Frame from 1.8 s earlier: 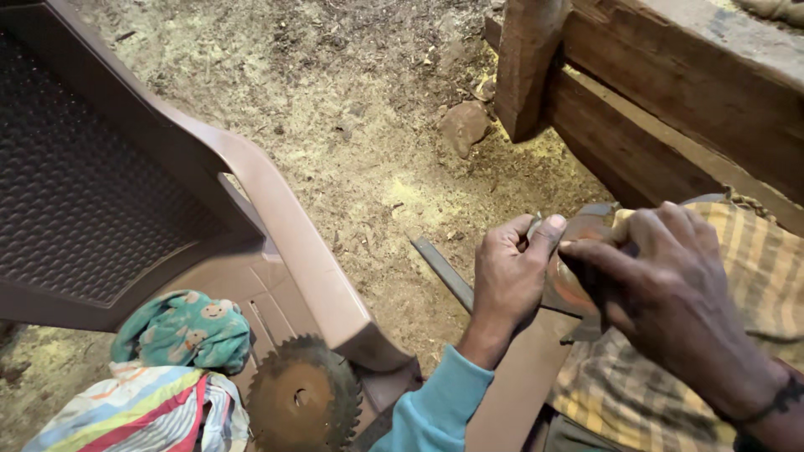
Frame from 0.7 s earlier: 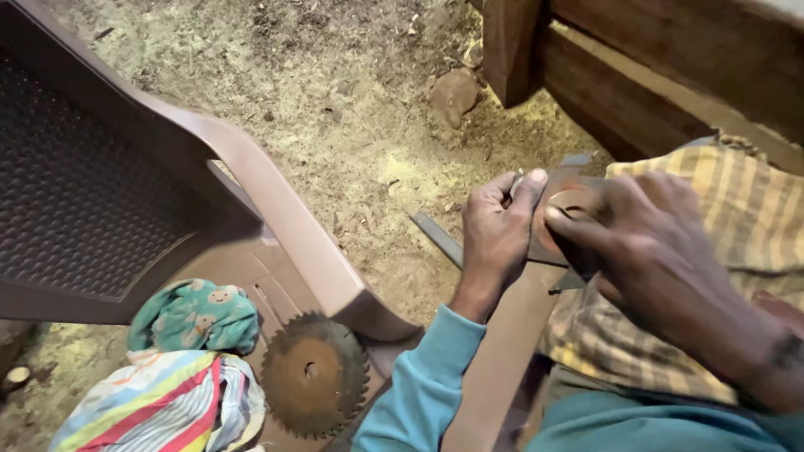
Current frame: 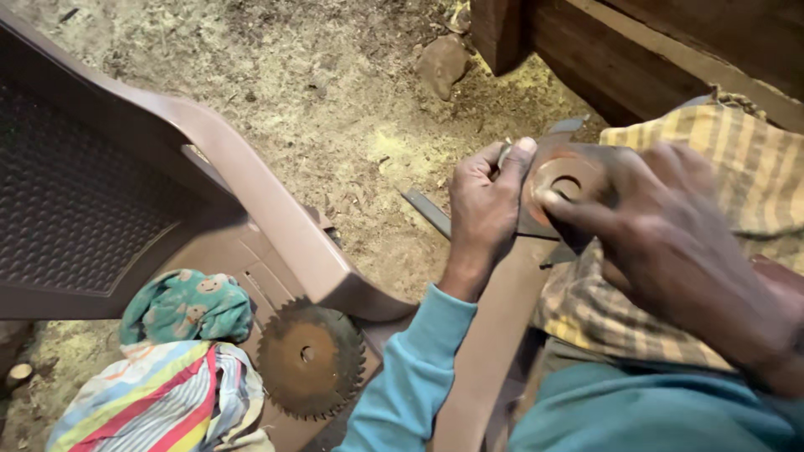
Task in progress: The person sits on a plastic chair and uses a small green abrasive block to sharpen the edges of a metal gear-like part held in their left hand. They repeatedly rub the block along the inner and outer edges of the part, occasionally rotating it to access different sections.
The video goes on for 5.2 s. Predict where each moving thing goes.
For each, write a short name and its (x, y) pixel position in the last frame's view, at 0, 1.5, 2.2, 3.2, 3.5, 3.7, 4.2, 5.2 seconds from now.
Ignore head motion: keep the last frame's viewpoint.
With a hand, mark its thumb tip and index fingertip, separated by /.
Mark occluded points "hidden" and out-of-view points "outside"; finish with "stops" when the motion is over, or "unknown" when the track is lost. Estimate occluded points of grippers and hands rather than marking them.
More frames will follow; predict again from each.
rusty gear-like metal cutter: (567, 190) (553, 196) stops
small green abrasive piece: hidden (591, 195) (575, 203) hidden hidden hidden hidden hidden
left hand: (527, 140)/(531, 172) (517, 146)/(517, 180) (516, 147)/(507, 186) (515, 147)/(507, 185) (515, 147)/(501, 187) (515, 149)/(507, 187) stops
right hand: (579, 231)/(551, 203) (609, 197)/(602, 177) (571, 187)/(591, 184) (565, 179)/(592, 172) (569, 182)/(597, 178) (560, 173)/(588, 163) (561, 184)/(593, 174) (565, 181)/(595, 174)

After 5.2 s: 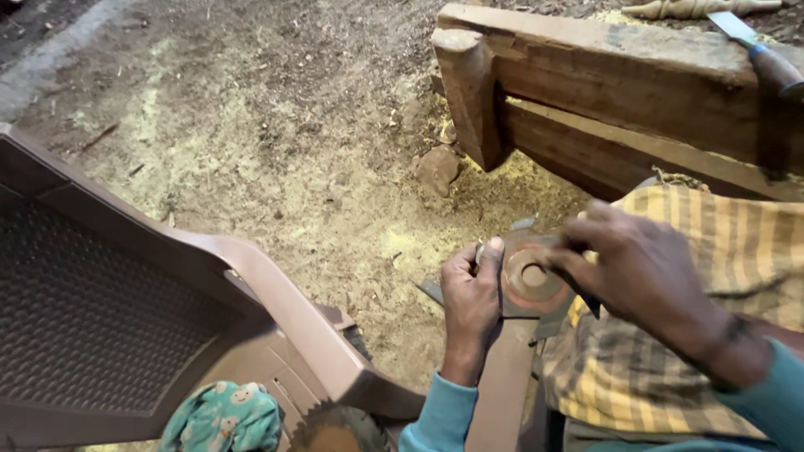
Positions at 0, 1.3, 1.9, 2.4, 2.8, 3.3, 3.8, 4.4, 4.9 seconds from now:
small green abrasive piece: hidden hidden (550, 252) (550, 247) (543, 247) (548, 253) (554, 254) (542, 245) (570, 262)
right hand: (543, 262)/(569, 252) (536, 256)/(553, 244) (551, 255)/(552, 236) (566, 275)/(548, 236) (563, 270)/(549, 244) (589, 279)/(552, 253) (603, 293)/(548, 254) (600, 287)/(547, 254) (592, 288)/(550, 255)

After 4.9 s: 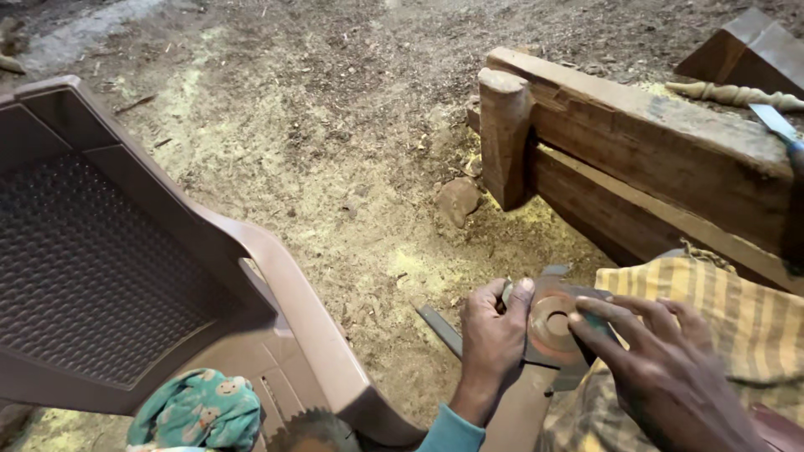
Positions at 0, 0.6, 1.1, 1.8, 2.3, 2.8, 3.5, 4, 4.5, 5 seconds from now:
small green abrasive piece: (593, 321) (583, 315) (619, 300) (609, 299) (626, 289) (614, 292) (614, 298) (617, 302) (619, 311) (623, 320)
left hand: (526, 279)/(517, 310) (527, 279)/(517, 312) (527, 279)/(519, 313) (525, 280)/(515, 305) (503, 257)/(491, 264) (624, 320)/(619, 274) (624, 318)/(618, 277) (635, 314)/(620, 284) (628, 325)/(619, 312) (623, 320)/(623, 318)
right hand: (612, 352)/(574, 311) (589, 345)/(590, 320) (626, 303)/(621, 288) (632, 296)/(612, 283) (651, 290)/(631, 278) (638, 295)/(621, 284) (643, 301)/(627, 293) (641, 299)/(619, 292) (643, 301)/(612, 319) (638, 313)/(612, 323)

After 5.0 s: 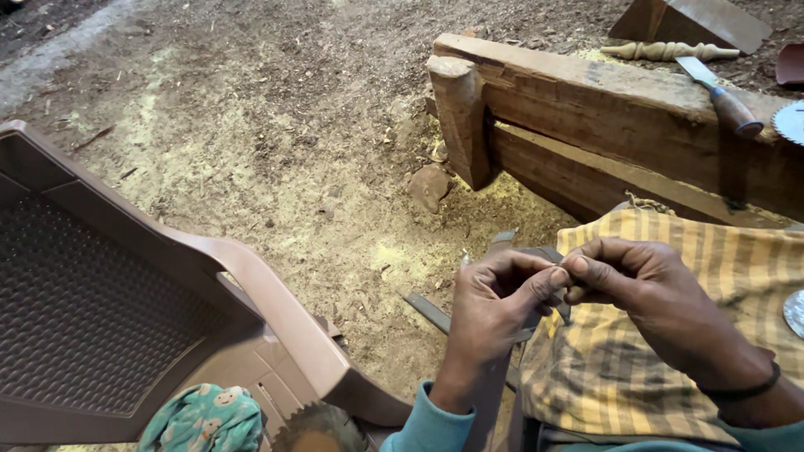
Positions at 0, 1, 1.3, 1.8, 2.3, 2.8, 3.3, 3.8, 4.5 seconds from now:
left hand: (558, 275)/(560, 273) (491, 251)/(458, 232) (491, 251)/(477, 254) (491, 247)/(483, 269) (485, 246)/(482, 270) (483, 250)/(480, 270) (481, 251)/(478, 272) stops
right hand: (578, 267)/(560, 280) (560, 265)/(552, 254) (541, 269)/(552, 264) (534, 260)/(545, 258) (540, 267)/(553, 268) (532, 262)/(536, 260) (526, 266)/(537, 266) (524, 269)/(534, 266) (518, 271)/(532, 268)

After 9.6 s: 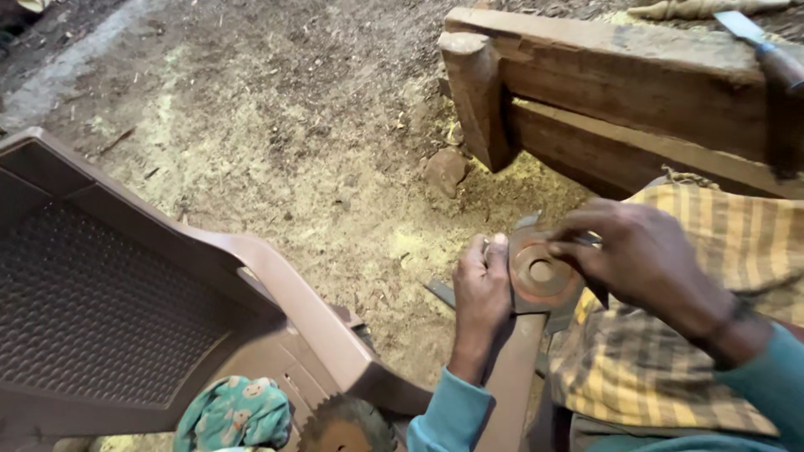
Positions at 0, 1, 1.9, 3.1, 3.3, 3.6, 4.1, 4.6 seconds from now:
left hand: (498, 235)/(498, 259) (499, 233)/(499, 256) (505, 228)/(502, 250) (499, 229)/(497, 242) (502, 227)/(501, 238) (509, 226)/(506, 237) (517, 224)/(516, 222) (512, 234)/(487, 226)
right hand: (550, 251)/(557, 238) (552, 259)/(565, 251) (545, 248)/(555, 235) (553, 268)/(567, 260) (539, 252)/(553, 240) (537, 246)/(546, 232) (537, 255)/(548, 241) (546, 253)/(554, 244)

